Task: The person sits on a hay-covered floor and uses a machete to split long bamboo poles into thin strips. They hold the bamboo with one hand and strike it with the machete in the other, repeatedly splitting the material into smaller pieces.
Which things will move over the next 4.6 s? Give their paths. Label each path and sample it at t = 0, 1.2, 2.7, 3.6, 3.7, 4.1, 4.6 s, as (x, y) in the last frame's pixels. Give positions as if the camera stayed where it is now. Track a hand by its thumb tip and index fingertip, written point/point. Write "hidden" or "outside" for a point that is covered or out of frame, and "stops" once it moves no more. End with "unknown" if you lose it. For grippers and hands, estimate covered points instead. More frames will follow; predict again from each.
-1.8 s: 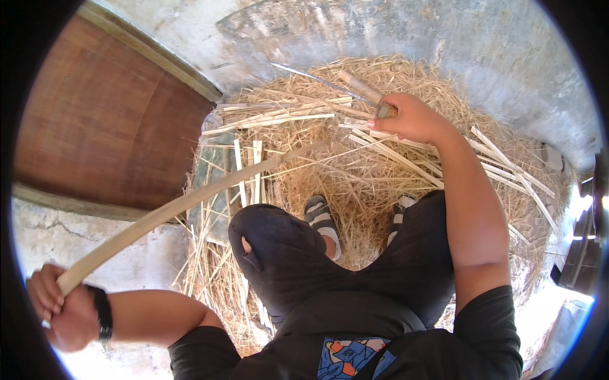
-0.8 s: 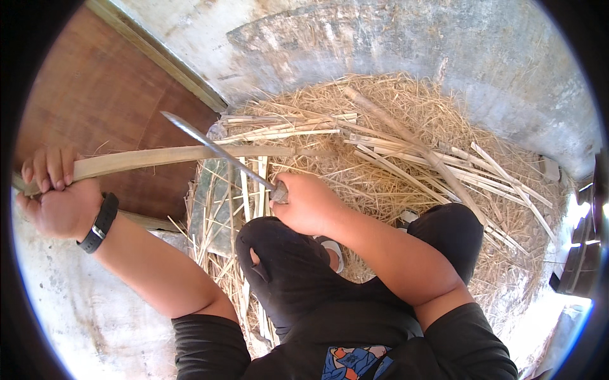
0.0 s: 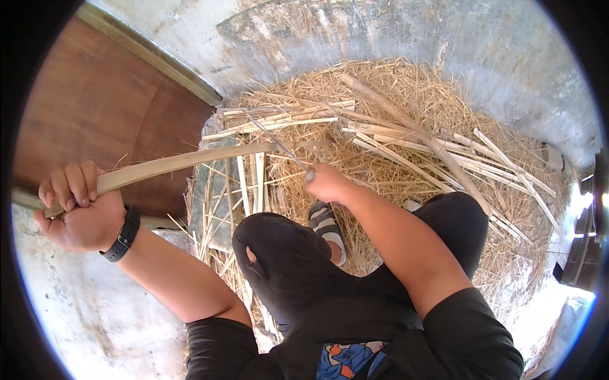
machete: (281, 145) (257, 149) (248, 156) (270, 159) (290, 154) (293, 152) (261, 155)
long bamboo strip: (190, 159) (195, 158) (201, 160) (198, 165) (198, 165) (199, 161) (171, 160)
left hand: (40, 208)/(53, 200) (45, 210)/(60, 202) (49, 213)/(65, 210) (55, 217)/(72, 212) (56, 220)/(74, 211) (49, 244)/(69, 184) (25, 193)/(30, 200)
right hand: (308, 185)/(311, 179) (286, 192)/(296, 182) (281, 199)/(285, 186) (311, 188)/(313, 180) (320, 186)/(321, 175) (319, 183)/(327, 175) (299, 180)/(308, 168)

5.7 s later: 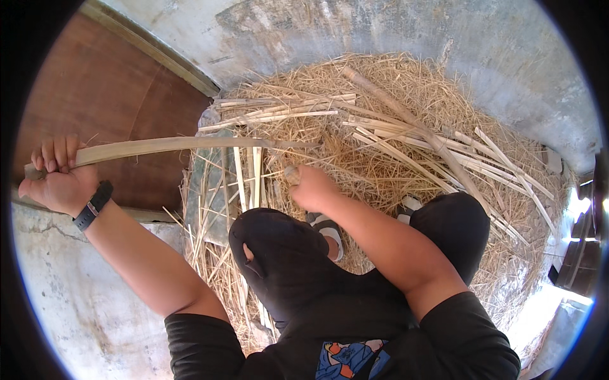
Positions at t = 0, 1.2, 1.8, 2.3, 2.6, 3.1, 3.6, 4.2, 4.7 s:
machete: (271, 152) (262, 153) (309, 159) (289, 154) (218, 164) (225, 160) (222, 159) (226, 153) (228, 158)
long bamboo strip: (176, 143) (180, 160) (182, 161) (185, 165) (182, 165) (183, 163) (182, 159) (184, 162) (186, 167)
right hand: (290, 188)/(296, 179) (286, 193)/(289, 184) (321, 192)/(325, 181) (315, 187)/(316, 179) (270, 199)/(266, 185) (268, 203)/(269, 188) (266, 201)/(270, 187) (276, 190)/(279, 181) (282, 193)/(279, 182)

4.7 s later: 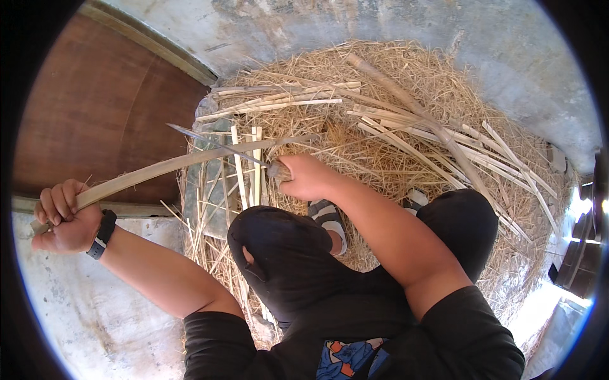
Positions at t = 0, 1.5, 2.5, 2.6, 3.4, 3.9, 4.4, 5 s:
machete: (228, 149) (242, 148) (271, 144) (293, 152) (221, 144) (223, 151) (242, 141) (279, 154)
long bamboo strip: (183, 161) (186, 150) (186, 148) (186, 147) (181, 145) (187, 149) (188, 152) (194, 161)
left hand: (33, 245)/(48, 222) (29, 235)/(44, 198) unknown
right hand: (286, 186)/(284, 175) (289, 188)/(292, 175) (293, 187)/(297, 178) (299, 185)/(303, 177) (271, 191)/(272, 176) (276, 196)/(277, 181) (299, 177)/(298, 167) (303, 181)/(306, 173)

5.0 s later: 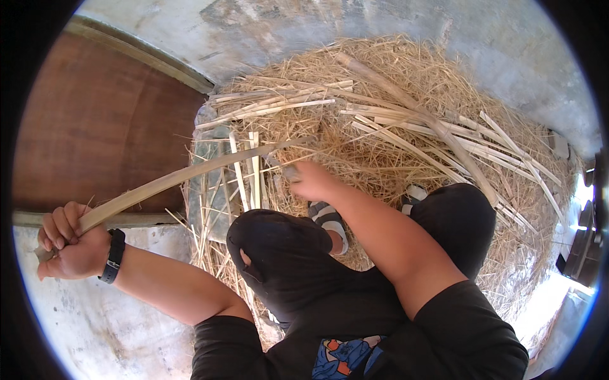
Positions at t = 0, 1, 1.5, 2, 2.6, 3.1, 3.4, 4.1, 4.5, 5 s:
machete: (271, 160) (271, 151) (273, 61) (383, 18) (493, 8) outside (253, 80) (318, 85) (304, 58) (278, 135)
long bamboo strip: (188, 173) (176, 206) (167, 216) (150, 238) (396, 65) (311, 61) (251, 88) (248, 143) (242, 149) (247, 170)
left hand: (41, 278)/(54, 245) (64, 314)/(74, 289) unknown
right hand: (297, 185)/(300, 177) (298, 192)/(302, 187) (286, 134)/(291, 127) (334, 64)/(338, 61) (416, 48)/(423, 43) (334, 39)/(344, 25) (334, 86)/(336, 72) (381, 98)/(378, 89) (373, 94)/(368, 84) (359, 120)/(347, 109)

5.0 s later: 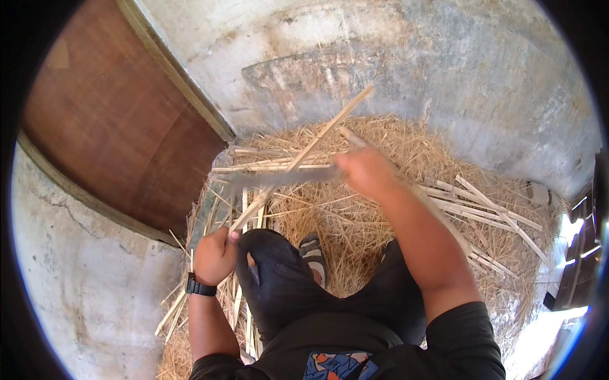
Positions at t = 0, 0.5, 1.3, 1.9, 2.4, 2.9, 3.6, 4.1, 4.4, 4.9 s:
machete: (290, 177) (293, 175) (299, 163) (299, 157) (289, 181) (302, 150) (292, 183) (293, 168) (319, 134) (298, 163)
long bamboo strip: (265, 195) (261, 205) (243, 214) (242, 214) (245, 215) (246, 212) (245, 213) (254, 217) (246, 214) (252, 216)
left hand: (235, 232)/(225, 243) (234, 242)/(225, 253) (218, 257)/(211, 264) (216, 258)/(210, 260) (218, 258)/(212, 260) (219, 257)/(214, 258) (222, 255)/(217, 258) (234, 257)/(232, 268) (226, 257)/(224, 268) (231, 261)/(230, 271)
right hand: (347, 173)/(339, 165) (350, 177)/(345, 169) (354, 171)/(351, 161) (355, 172)/(353, 159) (348, 180)/(342, 168) (357, 171)/(356, 160) (349, 184)/(347, 174) (352, 178)/(347, 166) (366, 160)/(365, 150) (354, 166)/(354, 158)

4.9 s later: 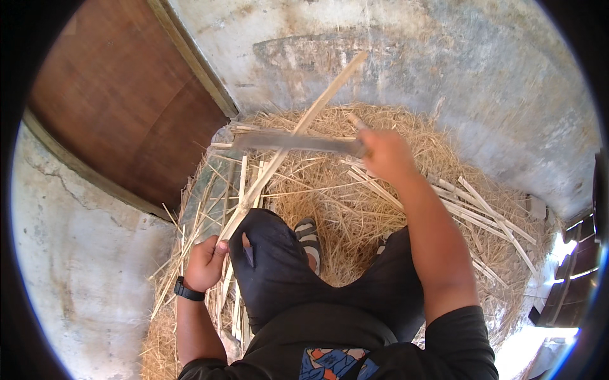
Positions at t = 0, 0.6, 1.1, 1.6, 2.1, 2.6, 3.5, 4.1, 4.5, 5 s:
machete: (304, 143) (307, 141) (299, 166) (299, 156) (299, 152) (299, 141) (319, 125) (333, 110) (293, 169) (267, 158)
long bamboo strip: (251, 195) (247, 195) (245, 197) (246, 200) (240, 199) (237, 188) (238, 189) (235, 191) (234, 187) (225, 194)
left hand: (226, 241)/(224, 251) (217, 243)/(214, 254) (217, 245)/(212, 256) (216, 249)/(212, 259) (210, 249)/(204, 260) (212, 238)/(206, 246) (218, 228)/(210, 225) (212, 233)/(204, 230) (210, 233)/(203, 229) (198, 243)/(193, 240)
right hand: (363, 153)/(363, 145) (362, 154)/(362, 145) (357, 163)/(355, 152) (358, 155)/(359, 149) (360, 155)/(359, 144) (358, 158)/(357, 149) (365, 155)/(366, 146) (372, 147)/(375, 138) (354, 166)/(352, 156) (326, 154)/(322, 146)

